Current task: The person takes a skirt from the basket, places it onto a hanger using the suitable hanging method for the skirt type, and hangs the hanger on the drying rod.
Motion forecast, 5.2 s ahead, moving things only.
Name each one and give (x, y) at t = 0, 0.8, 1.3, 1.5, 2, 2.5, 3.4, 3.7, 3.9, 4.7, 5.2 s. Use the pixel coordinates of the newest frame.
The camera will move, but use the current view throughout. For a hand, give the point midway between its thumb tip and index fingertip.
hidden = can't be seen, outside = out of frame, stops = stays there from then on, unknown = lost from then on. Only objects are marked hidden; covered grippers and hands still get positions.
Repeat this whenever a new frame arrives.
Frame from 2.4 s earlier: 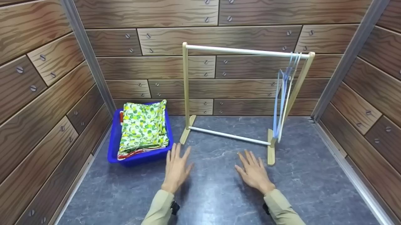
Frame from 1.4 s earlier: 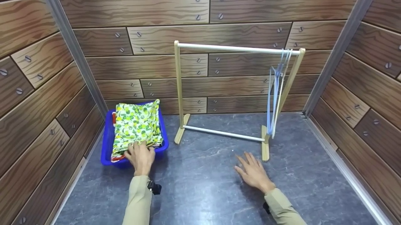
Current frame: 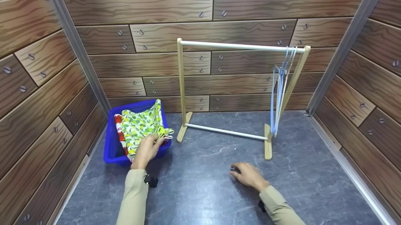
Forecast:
green and yellow lemon-print skirt: (142, 126) (142, 127) (142, 127) (142, 127) (142, 126) (148, 121) (176, 140) (196, 153) (196, 154) (204, 154) (209, 154)
left hand: (168, 144) (171, 141) (172, 141) (170, 143) (160, 141) (157, 128) (207, 149) (217, 159) (220, 162) (226, 165) (200, 160)
right hand: (236, 171) (253, 161) (255, 160) (256, 159) (259, 160) (259, 163) (246, 158) (235, 161) (230, 161) (232, 154) (237, 145)

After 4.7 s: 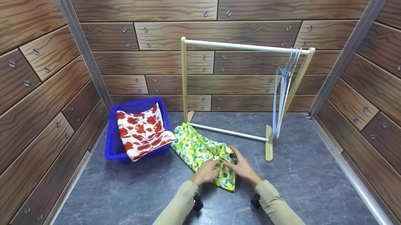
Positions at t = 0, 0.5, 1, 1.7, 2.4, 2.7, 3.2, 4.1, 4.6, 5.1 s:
green and yellow lemon-print skirt: (204, 153) (210, 154) (216, 157) (219, 162) (223, 132) (222, 138) (222, 138) (217, 146) (217, 154) (218, 153)
left hand: (226, 165) (200, 160) (192, 157) (192, 159) (198, 137) (200, 159) (202, 155) (207, 165) (207, 169) (208, 172)
right hand: (233, 154) (238, 146) (249, 139) (248, 146) (259, 130) (261, 135) (243, 143) (247, 156) (240, 158) (241, 158)

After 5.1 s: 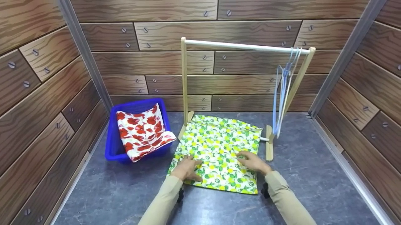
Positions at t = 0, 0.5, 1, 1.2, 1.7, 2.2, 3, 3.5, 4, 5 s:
light blue wire hanger: (280, 93) (280, 93) (280, 93) (280, 93) (280, 93) (280, 93) (275, 92) (275, 92) (272, 88) (266, 86)
right hand: (242, 159) (259, 141) (285, 125) (288, 120) (283, 105) (284, 107) (280, 110) (284, 108) (289, 105) (282, 106)

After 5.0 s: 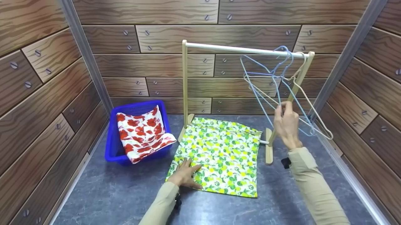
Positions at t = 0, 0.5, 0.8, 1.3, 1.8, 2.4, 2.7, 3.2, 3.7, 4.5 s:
green and yellow lemon-print skirt: (217, 156) (217, 156) (217, 156) (217, 156) (217, 156) (217, 153) (218, 154) (214, 147) (211, 143) (211, 145)
light blue wire hanger: (266, 89) (256, 103) (256, 110) (251, 129) (251, 132) (259, 137) (263, 138) (268, 147) (268, 152) (256, 152)
right hand: (282, 109) (268, 117) (266, 127) (259, 133) (255, 135) (262, 135) (266, 138) (273, 139) (276, 141) (264, 140)

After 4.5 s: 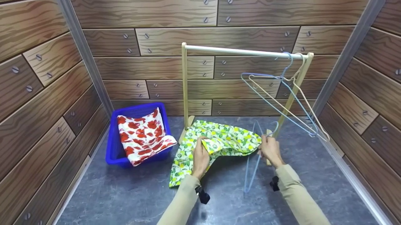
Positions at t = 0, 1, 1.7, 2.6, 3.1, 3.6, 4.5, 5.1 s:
green and yellow lemon-print skirt: (212, 146) (215, 155) (216, 156) (216, 156) (216, 156) (216, 156) (217, 160) (220, 159)
light blue wire hanger: (256, 153) (250, 152) (245, 151) (234, 156) (229, 156) (227, 157) (219, 161) (215, 159)
left hand: (211, 142) (241, 179) (240, 185) (242, 167) (235, 151) (235, 148) (228, 146) (219, 142)
right hand: (265, 142) (256, 142) (251, 143) (249, 164) (249, 165) (251, 165) (250, 164) (252, 152)

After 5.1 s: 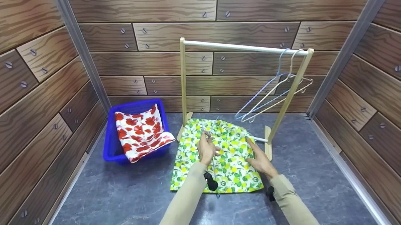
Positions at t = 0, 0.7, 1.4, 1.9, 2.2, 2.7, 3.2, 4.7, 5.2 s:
green and yellow lemon-print skirt: (219, 156) (218, 159) (219, 158) (218, 159) (218, 156) (216, 149) (213, 146) (232, 120) (235, 118)
light blue wire hanger: (213, 156) (211, 157) (208, 157) (214, 152) (216, 147) (219, 137) (221, 134) (234, 107) (236, 105)
left hand: (217, 139) (218, 140) (215, 140) (221, 137) (223, 133) (225, 125) (226, 119) (227, 151) (224, 146)
right hand: (251, 149) (253, 140) (252, 137) (251, 153) (247, 152) (225, 154) (224, 158) (230, 126) (232, 122)

